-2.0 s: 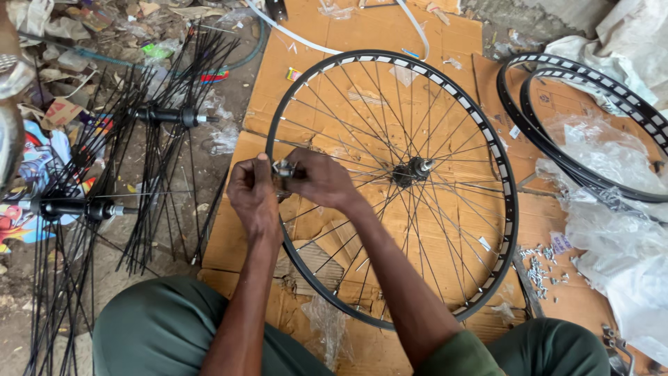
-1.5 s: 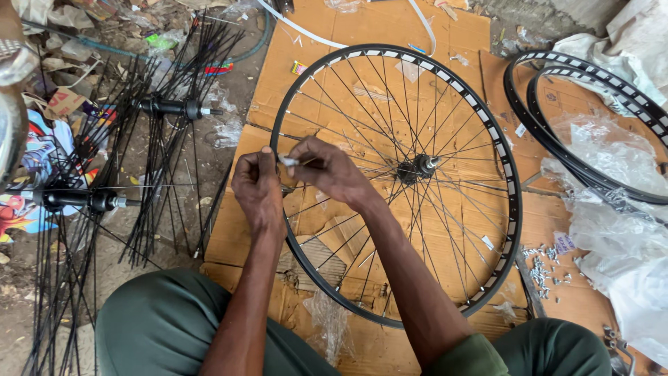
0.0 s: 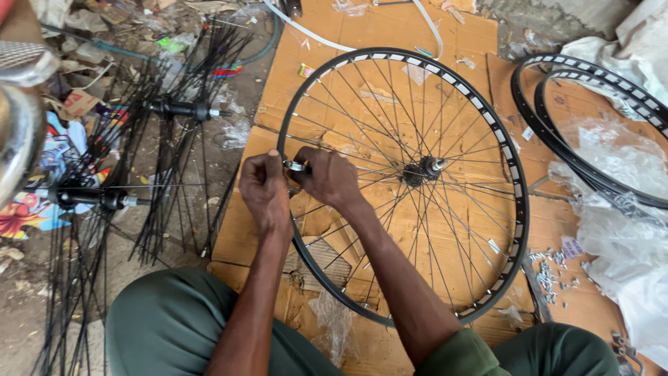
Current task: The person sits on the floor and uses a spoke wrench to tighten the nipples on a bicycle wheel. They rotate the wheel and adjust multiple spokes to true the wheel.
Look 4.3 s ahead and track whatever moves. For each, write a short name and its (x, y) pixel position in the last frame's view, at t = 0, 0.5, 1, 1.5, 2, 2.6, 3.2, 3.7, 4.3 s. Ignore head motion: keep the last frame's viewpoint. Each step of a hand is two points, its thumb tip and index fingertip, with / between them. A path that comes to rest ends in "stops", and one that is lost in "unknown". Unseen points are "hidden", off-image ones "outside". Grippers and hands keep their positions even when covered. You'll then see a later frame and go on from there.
round silver spoke wrench: (295, 166) (294, 165) (294, 164) (307, 165) (297, 190) (295, 187) (296, 191) (298, 190) (293, 186)
left hand: (272, 152)/(277, 163) (270, 149)/(274, 172) (274, 149)/(276, 172) (265, 150)/(269, 187) (265, 151)/(281, 182) (266, 150)/(284, 179) stops
right hand: (298, 175)/(305, 168) (294, 178)/(301, 168) (289, 176)/(302, 171) (301, 183)/(307, 155) (297, 198)/(305, 178) (293, 194)/(296, 183) (304, 197)/(309, 178) (302, 203)/(307, 185) (295, 195)/(302, 184)

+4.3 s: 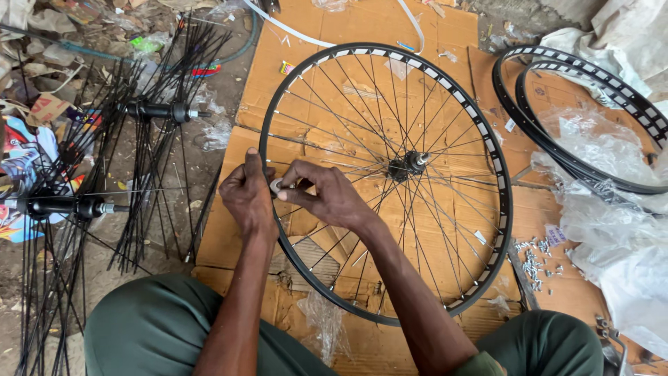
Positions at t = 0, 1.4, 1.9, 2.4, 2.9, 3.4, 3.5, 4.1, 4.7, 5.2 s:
round silver spoke wrench: (279, 186) (284, 189) (279, 189) (281, 186) (280, 206) (274, 159) (275, 161) stops
left hand: (251, 152)/(270, 177) (250, 150)/(270, 178) (248, 150)/(268, 173) (248, 146)/(266, 177) (259, 145)/(262, 149) (257, 151)/(261, 148) (254, 150)/(259, 155) (251, 154)/(261, 169) (252, 152)/(260, 172) (253, 151)/(260, 175)
right hand: (281, 195)/(287, 184) (290, 196)/(297, 182) (284, 195)/(283, 176) (282, 204)/(285, 189) (289, 217)/(273, 200) (270, 171)/(278, 159) (274, 168)/(287, 150) (283, 179)/(289, 168) (277, 166)/(281, 152) (280, 173)/(292, 153)

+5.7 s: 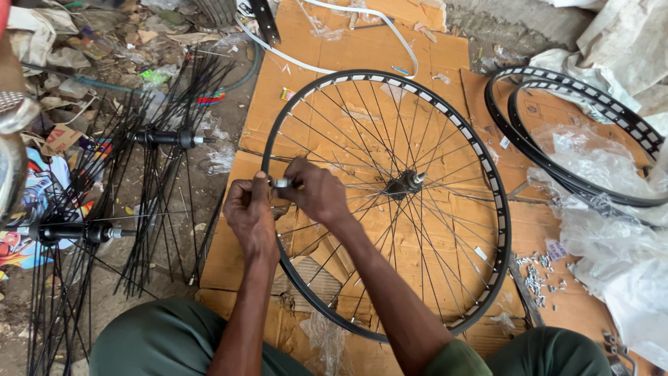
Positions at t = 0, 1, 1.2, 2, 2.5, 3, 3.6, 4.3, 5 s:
round silver spoke wrench: (281, 183) (282, 185) (280, 180) (281, 183) (293, 182) (283, 183) (288, 182) (282, 181) (284, 206)
left hand: (258, 173)/(262, 194) (258, 174)/(264, 198) (260, 175)/(266, 198) (258, 174)/(264, 197) (258, 175)/(264, 199) (260, 175)/(264, 197) (260, 174)/(265, 197) (259, 173)/(264, 196) (252, 175)/(257, 212)
right hand: (277, 194)/(292, 182) (282, 198)/(290, 182) (277, 187)/(284, 179) (282, 197)/(287, 184) (286, 191)/(290, 173) (285, 196)/(296, 177) (287, 194)/(299, 189) (283, 197)/(295, 187) (285, 213)/(291, 196)

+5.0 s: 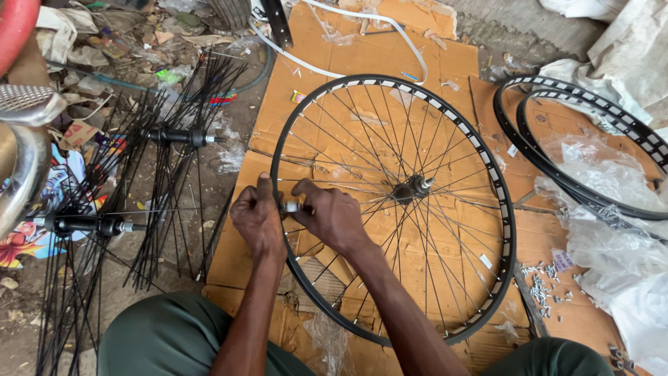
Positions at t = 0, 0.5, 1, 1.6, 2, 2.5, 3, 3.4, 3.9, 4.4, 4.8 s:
right hand: (291, 214)/(298, 197) (296, 217)/(301, 199) (289, 227)/(295, 203) (288, 212)/(300, 207) (291, 225)/(298, 205) (291, 215)/(300, 199) (300, 217)/(308, 205) (291, 202)/(297, 202) (295, 207)/(302, 202) (299, 202)/(311, 191) (291, 219)/(303, 211)

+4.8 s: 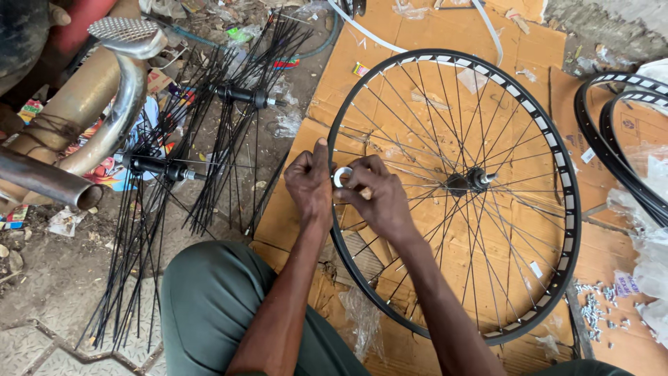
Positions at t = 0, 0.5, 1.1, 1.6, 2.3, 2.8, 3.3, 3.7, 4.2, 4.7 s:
round silver spoke wrench: (343, 178) (356, 154) (336, 177) (339, 174) (338, 178) (336, 179) (335, 173) (339, 177) (335, 175) (335, 173)
left hand: (319, 142)/(317, 179) (320, 143)/(325, 161) (315, 144)/(314, 178) (314, 143)/(316, 175) (315, 145)/(316, 176) (314, 147)/(312, 179) (314, 147)/(315, 176) (314, 147)/(314, 178) stops
right hand: (336, 193)/(349, 186) (353, 167)/(359, 144) (336, 190)/(349, 182) (335, 189)/(337, 172) (340, 185)/(345, 174) (336, 193)/(341, 178) (330, 184)/(334, 175) (332, 188)/(334, 175) (332, 180)/(339, 175) (334, 181)/(343, 177)

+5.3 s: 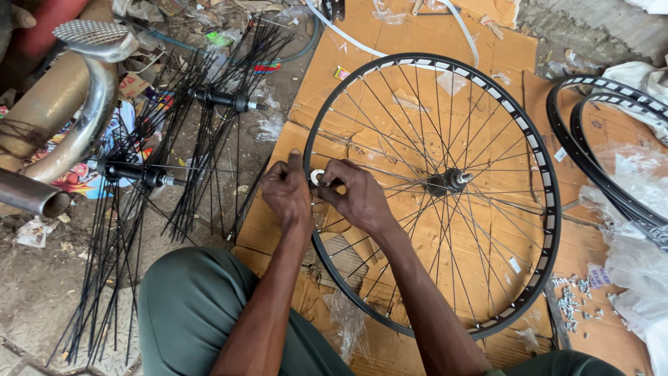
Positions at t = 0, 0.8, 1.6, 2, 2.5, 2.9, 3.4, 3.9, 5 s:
round silver spoke wrench: (318, 178) (318, 165) (319, 163) (316, 161) (318, 162) (313, 162) (316, 160) (325, 162) (322, 158)
left hand: (293, 152)/(296, 186) (299, 144)/(306, 169) (296, 148)/(301, 166) (293, 148)/(299, 163) (295, 148)/(300, 165) (296, 148)/(301, 164) (295, 146)/(299, 163) (295, 148)/(298, 165) (298, 146)/(302, 162)
right hand: (319, 192)/(326, 186) (325, 171)/(330, 162) (323, 171)/(331, 160) (318, 169)/(328, 156) (317, 168)/(335, 153) (312, 163)/(328, 160) (312, 179)/(324, 159) (318, 175)/(329, 164) (317, 169)/(328, 160)

